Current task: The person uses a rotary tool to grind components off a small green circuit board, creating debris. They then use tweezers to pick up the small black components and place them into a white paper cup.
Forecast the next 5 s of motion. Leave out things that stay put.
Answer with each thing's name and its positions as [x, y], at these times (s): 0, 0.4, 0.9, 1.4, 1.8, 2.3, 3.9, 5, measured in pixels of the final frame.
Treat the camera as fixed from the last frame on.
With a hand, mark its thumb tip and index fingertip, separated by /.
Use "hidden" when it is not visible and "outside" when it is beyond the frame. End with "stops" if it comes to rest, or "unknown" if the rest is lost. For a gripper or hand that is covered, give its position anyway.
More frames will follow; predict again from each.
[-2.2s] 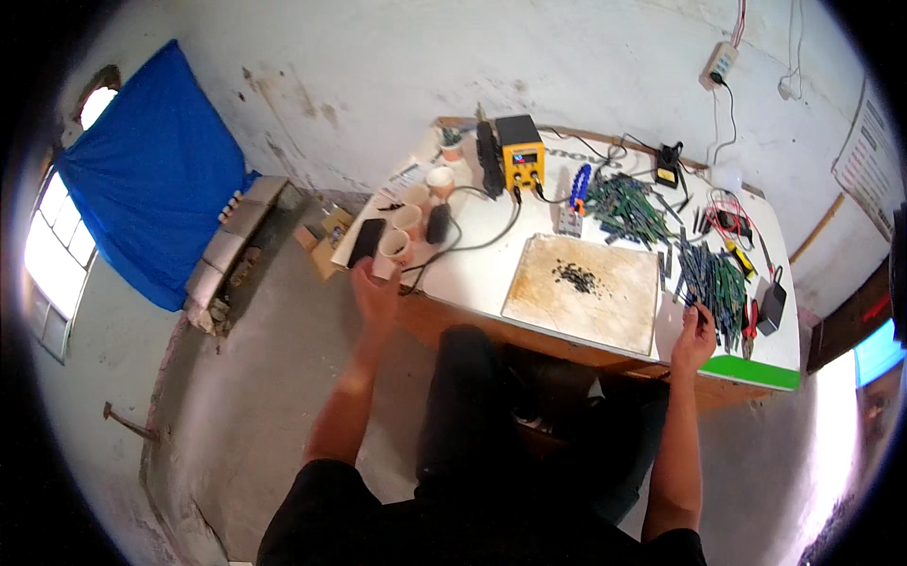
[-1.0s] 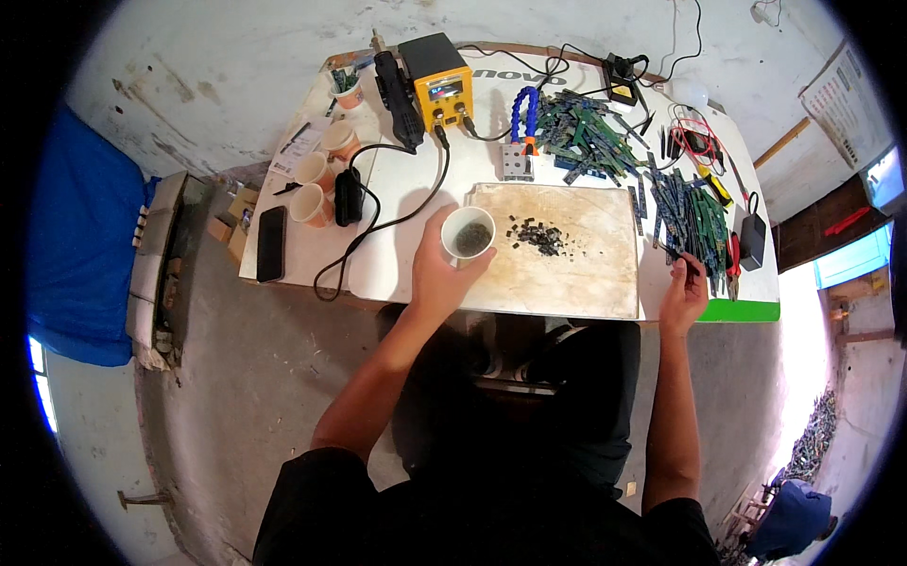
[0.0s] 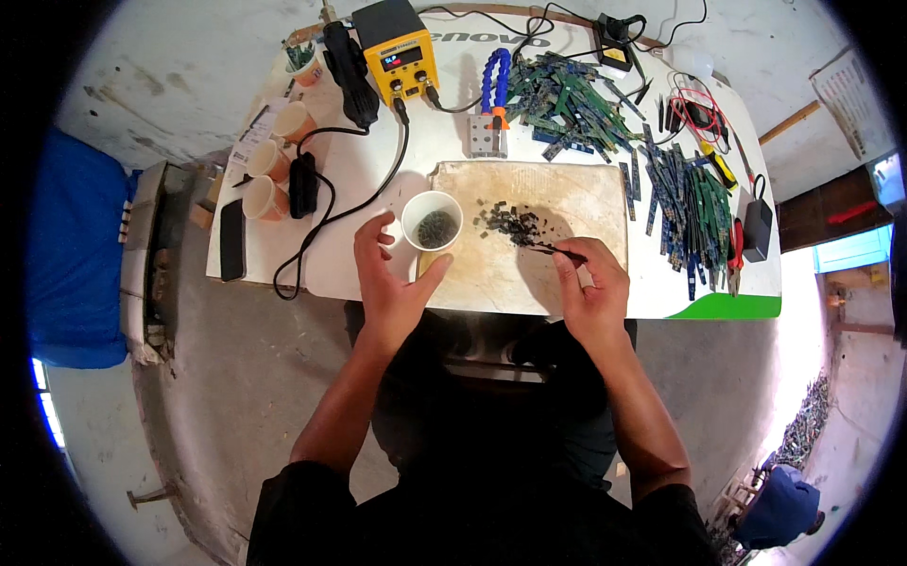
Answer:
white and orange paper cup: [431, 224] [436, 236] [463, 256] [450, 256] [451, 254] [455, 248] [459, 245] [442, 245]
black tweezers: [554, 252] [551, 256] [527, 261] [561, 250] [562, 250] [559, 246] [552, 234] [517, 264]
left hand: [439, 260]/[389, 218] [452, 257]/[416, 217] [463, 282]/[436, 237] [455, 271]/[427, 227] [453, 270]/[430, 220] [455, 268]/[431, 228] [455, 270]/[434, 225] [451, 266]/[416, 225]
right hand: [559, 256]/[561, 247] [555, 259]/[555, 250] [528, 267]/[529, 254] [561, 254]/[563, 246] [560, 252]/[563, 246] [559, 250]/[562, 244] [549, 236]/[549, 229] [523, 272]/[522, 261]

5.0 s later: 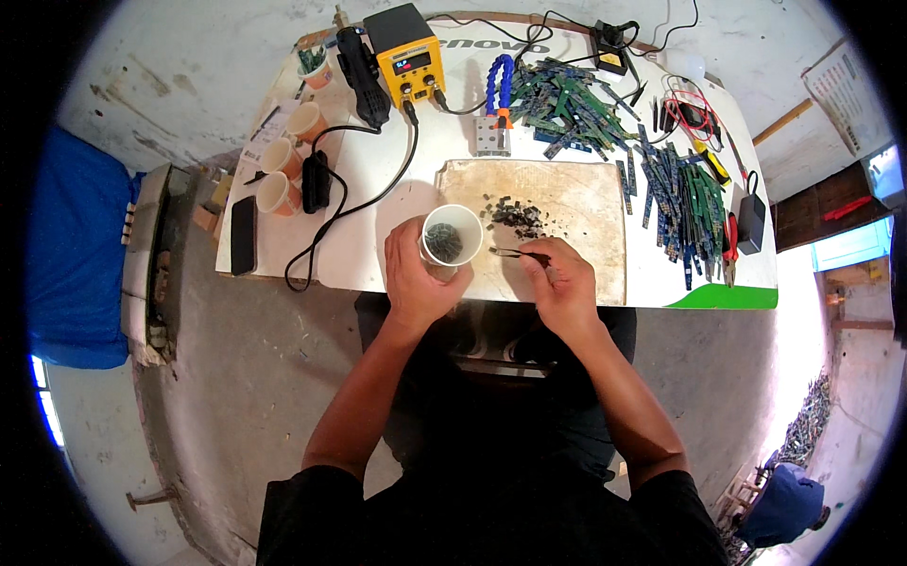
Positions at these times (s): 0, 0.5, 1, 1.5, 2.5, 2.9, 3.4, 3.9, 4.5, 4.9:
white and orange paper cup: [451, 238] [461, 237] stops
black tweezers: [522, 255] [543, 235] [553, 243] [544, 242] [556, 227] [551, 225] [518, 225] [534, 218] [548, 213] [539, 223]
right hand: [528, 261]/[526, 251] [539, 240]/[540, 226] [555, 245]/[557, 238] [546, 244]/[547, 235] [554, 228]/[556, 221] [551, 230]/[552, 221] [523, 228]/[522, 217] [533, 222]/[532, 213] [543, 216]/[544, 208] [536, 229]/[536, 220]

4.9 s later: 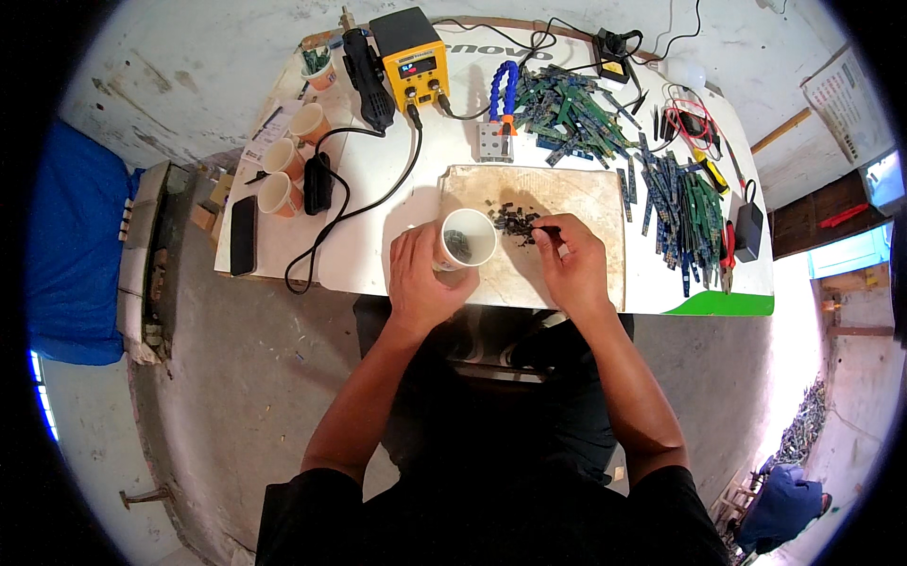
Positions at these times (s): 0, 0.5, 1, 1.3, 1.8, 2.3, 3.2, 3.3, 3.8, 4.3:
black tweezers: [540, 229] [551, 223] [546, 227] [559, 222] [559, 239] [559, 243] [566, 215] [566, 217] [566, 218] [592, 187]
right hand: [537, 235]/[537, 226] [546, 226]/[547, 217] [546, 230]/[546, 224] [552, 227]/[553, 218] [564, 243]/[565, 234] [562, 246]/[563, 238] [565, 218]/[566, 210] [564, 218]/[566, 211] [565, 219]/[567, 212] [589, 187]/[592, 182]

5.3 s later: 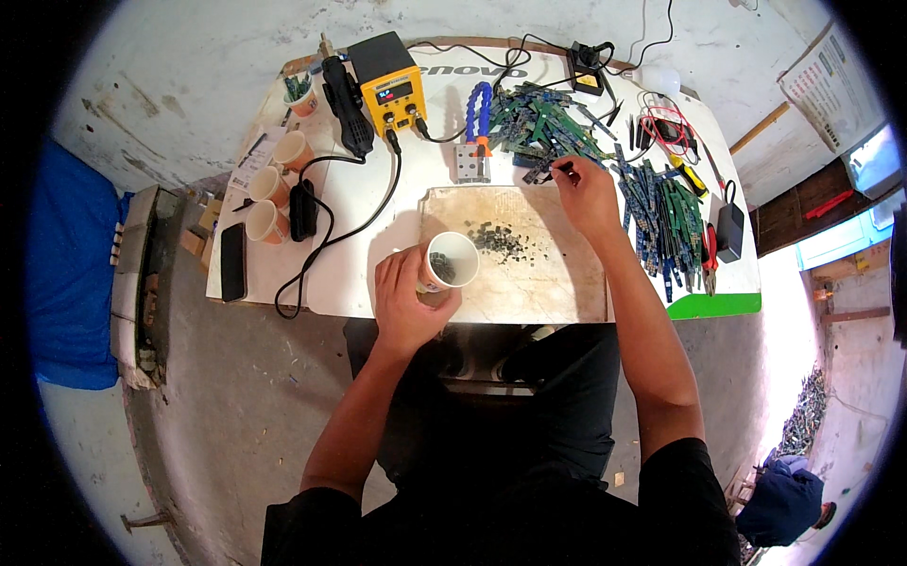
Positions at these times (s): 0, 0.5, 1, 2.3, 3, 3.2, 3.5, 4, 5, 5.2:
black tweezers: [560, 168] [559, 168] [563, 172] [516, 247] [516, 249] [517, 249] [521, 245] [507, 245] [517, 261] [510, 251]
right hand: [556, 174]/[556, 169] [557, 173]/[558, 170] [557, 176]/[557, 170] [513, 251]/[515, 243] [512, 254]/[513, 245] [514, 252]/[515, 244] [519, 248]/[520, 240] [502, 249]/[501, 240] [515, 264]/[515, 256] [506, 256]/[506, 245]

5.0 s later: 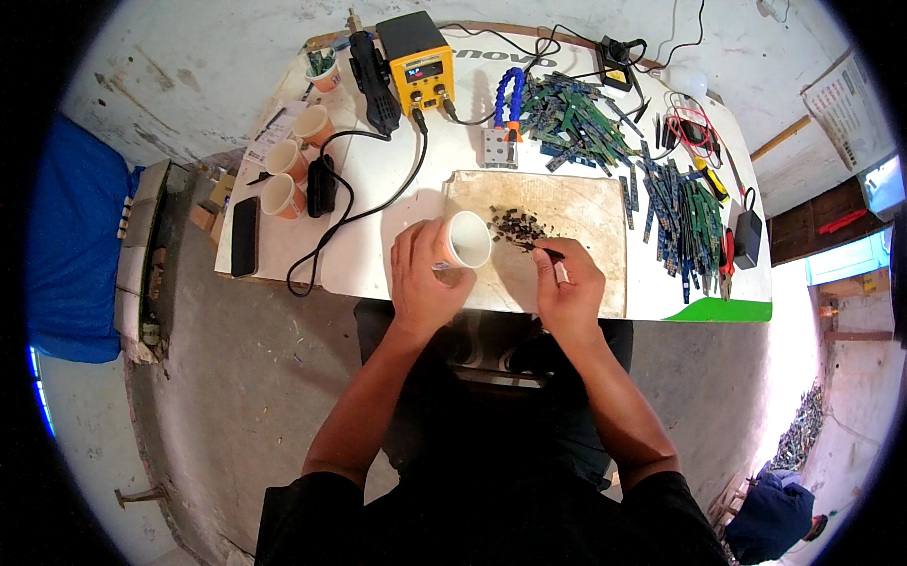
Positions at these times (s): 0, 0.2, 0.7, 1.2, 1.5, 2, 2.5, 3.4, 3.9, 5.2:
black tweezers: [541, 250] [537, 239] [521, 248] [517, 249] [519, 249] [517, 252] [519, 247] [523, 230] [530, 221] [513, 222]
right hand: [539, 253]/[540, 244] [532, 244]/[533, 232] [518, 250]/[521, 242] [517, 252]/[519, 242] [518, 253]/[520, 245] [516, 259]/[517, 250] [518, 250]/[519, 242] [527, 237]/[521, 228] [529, 229]/[525, 219] [515, 228]/[513, 218]

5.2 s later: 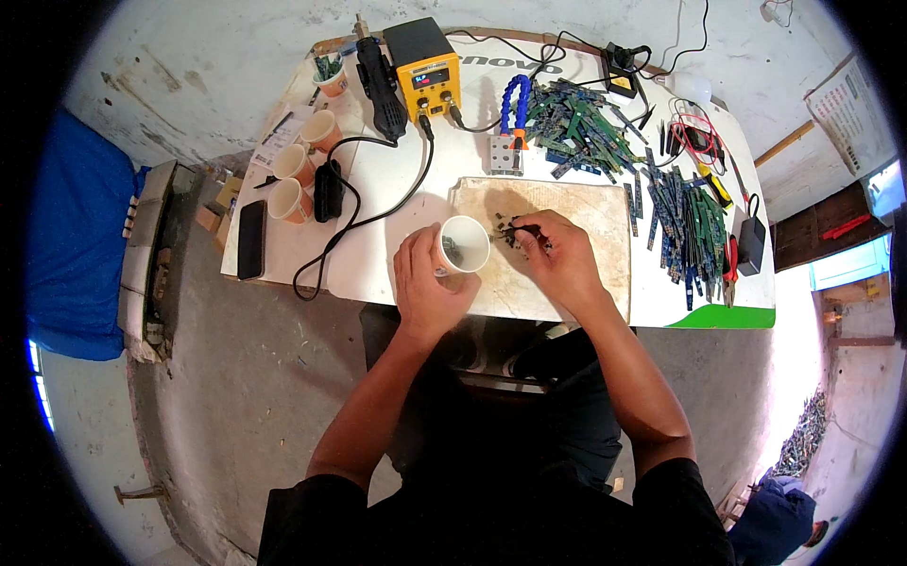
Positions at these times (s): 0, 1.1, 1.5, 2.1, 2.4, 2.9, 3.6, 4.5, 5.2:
black tweezers: [519, 229] [518, 241] [547, 230] [548, 213] [550, 211] [517, 233] [553, 232] stops
left hand: [461, 271]/[435, 224] [462, 271]/[432, 224] [461, 268]/[438, 224] [464, 269]/[435, 221] [469, 269]/[438, 220] [479, 271]/[451, 225] stops
right hand: [521, 235]/[518, 225] [519, 244]/[518, 237] [541, 231]/[539, 222] [551, 216]/[549, 210] [553, 213]/[549, 209] [529, 232]/[526, 222] [551, 237]/[551, 228] stops

